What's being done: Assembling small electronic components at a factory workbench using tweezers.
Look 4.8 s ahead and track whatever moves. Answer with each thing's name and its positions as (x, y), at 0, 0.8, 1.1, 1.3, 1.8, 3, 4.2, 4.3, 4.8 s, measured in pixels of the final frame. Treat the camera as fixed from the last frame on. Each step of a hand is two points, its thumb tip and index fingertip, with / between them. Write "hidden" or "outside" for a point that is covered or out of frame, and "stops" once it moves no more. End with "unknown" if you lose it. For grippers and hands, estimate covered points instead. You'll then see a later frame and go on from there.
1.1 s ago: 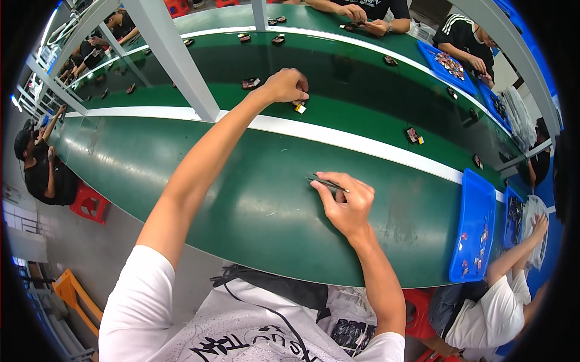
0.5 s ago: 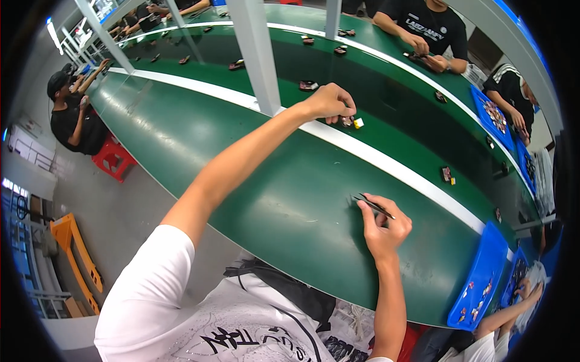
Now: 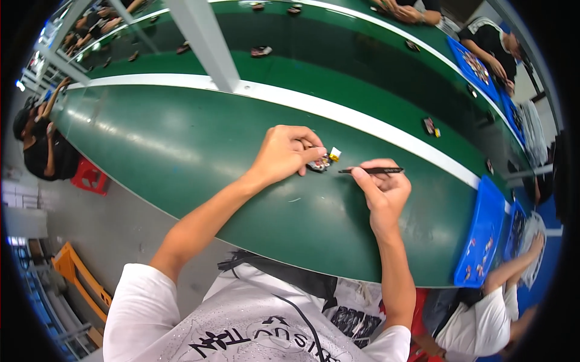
black tweezers: (373, 170) (369, 178) (372, 177) (372, 177) (377, 179) (397, 183) (411, 196) (412, 197) (417, 197)
small black electronic module with yellow-silver battery: (321, 162) (332, 171) (335, 171) (335, 171) (340, 172) (361, 182) (382, 187) stops
left hand: (322, 151)/(320, 151) (331, 159)/(329, 158) (333, 160)/(331, 158) (335, 160)/(333, 158) (341, 160)/(339, 157) (359, 172)/(363, 172) (379, 177)/(385, 173) stops
right hand: (356, 171)/(363, 166) (352, 176)/(360, 171) (355, 175)/(362, 170) (356, 175)/(363, 170) (360, 177)/(368, 173) (383, 184)/(386, 179) (394, 195)/(400, 191) (395, 195)/(400, 191) (402, 196)/(408, 191)

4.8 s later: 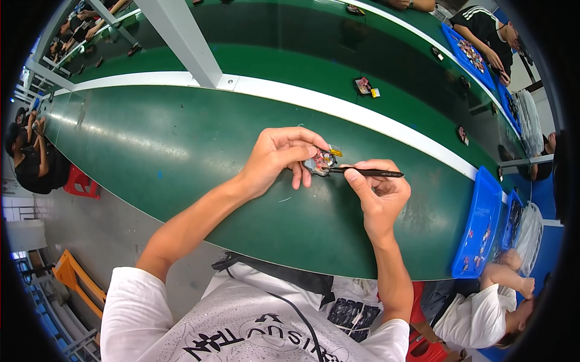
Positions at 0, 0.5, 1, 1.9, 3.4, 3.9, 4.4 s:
black tweezers: (369, 172) (375, 175) (380, 178) (391, 191) (405, 198) (410, 207) (418, 197)
small black electronic module with yellow-silver battery: (321, 162) (326, 168) (333, 171) (355, 173) (375, 178) (379, 181) (382, 169)
left hand: (314, 148)/(325, 148) (322, 153)/(331, 154) (329, 157)/(337, 159) (347, 159)/(357, 157) (369, 170)/(376, 162) (376, 179)/(381, 167) (380, 161)/(381, 157)
right hand: (348, 172)/(357, 166) (354, 175)/(362, 170) (360, 178)/(367, 174) (369, 184)/(378, 183) (386, 193)/(397, 189) (387, 199)/(396, 198) (401, 190)/(409, 188)

